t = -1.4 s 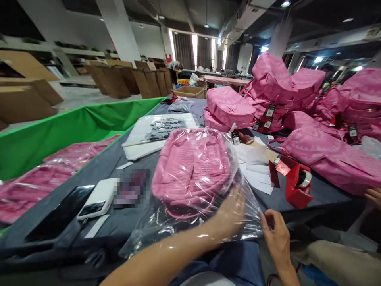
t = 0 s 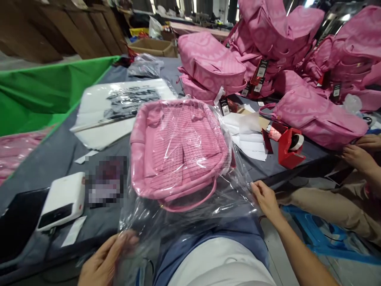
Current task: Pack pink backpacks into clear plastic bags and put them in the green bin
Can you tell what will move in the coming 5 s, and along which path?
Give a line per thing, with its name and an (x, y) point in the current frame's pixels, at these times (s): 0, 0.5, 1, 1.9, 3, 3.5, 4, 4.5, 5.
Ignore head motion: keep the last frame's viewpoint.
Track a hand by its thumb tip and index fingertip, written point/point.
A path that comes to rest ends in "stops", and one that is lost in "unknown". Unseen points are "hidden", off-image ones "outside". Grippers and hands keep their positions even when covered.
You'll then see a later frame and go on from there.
pink backpack: (180, 151) (180, 151) (180, 151) (180, 147) (176, 146) (176, 146) (176, 147) (173, 150) (169, 148)
clear plastic bag: (183, 175) (186, 176) (187, 167) (190, 156) (181, 156) (180, 155) stops
left hand: (126, 234)/(129, 236) (113, 239)/(113, 232) (97, 248)/(117, 233) (182, 202)/(173, 206) (181, 183)/(173, 195) unknown
right hand: (252, 183)/(253, 191) (263, 183)/(262, 178) (268, 178)/(259, 180) (253, 161)/(251, 165) (282, 155)/(281, 158) (302, 146)/(302, 156) (290, 156)/(296, 168) (207, 182)/(219, 179) (209, 171)/(214, 165)

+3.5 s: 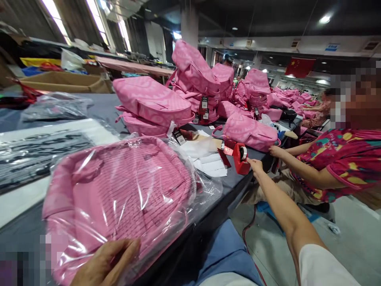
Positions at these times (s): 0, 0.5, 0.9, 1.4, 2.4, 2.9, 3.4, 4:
pink backpack: (126, 199) (124, 200) (132, 199) (129, 199) (129, 201) hidden hidden (136, 190)
clear plastic bag: (133, 205) (131, 206) (130, 209) (131, 207) (136, 206) hidden hidden (139, 198)
right hand: (246, 154)/(249, 161) (240, 165)/(247, 172) (171, 221)/(184, 211) (173, 208)/(178, 199) (238, 160)/(240, 164) (246, 155)/(247, 161) (229, 166)/(237, 175) (125, 244)/(122, 230)

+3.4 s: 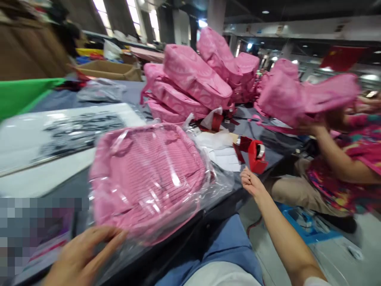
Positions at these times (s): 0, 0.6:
right hand: (246, 162)/(252, 172) (148, 213)/(146, 201)

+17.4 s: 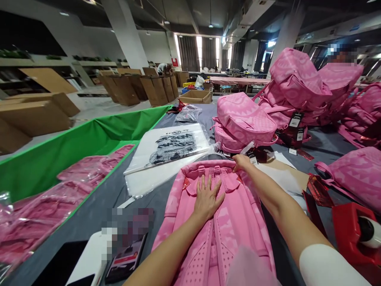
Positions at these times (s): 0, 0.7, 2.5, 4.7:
pink backpack: (215, 226) (214, 208) (208, 237) (203, 214)
left hand: (223, 193)/(220, 180) (226, 191)/(222, 175) (215, 180)/(215, 175) (218, 239)/(224, 226)
right hand: (236, 172)/(235, 164) (198, 170)/(191, 171) (207, 237)/(204, 231) outside

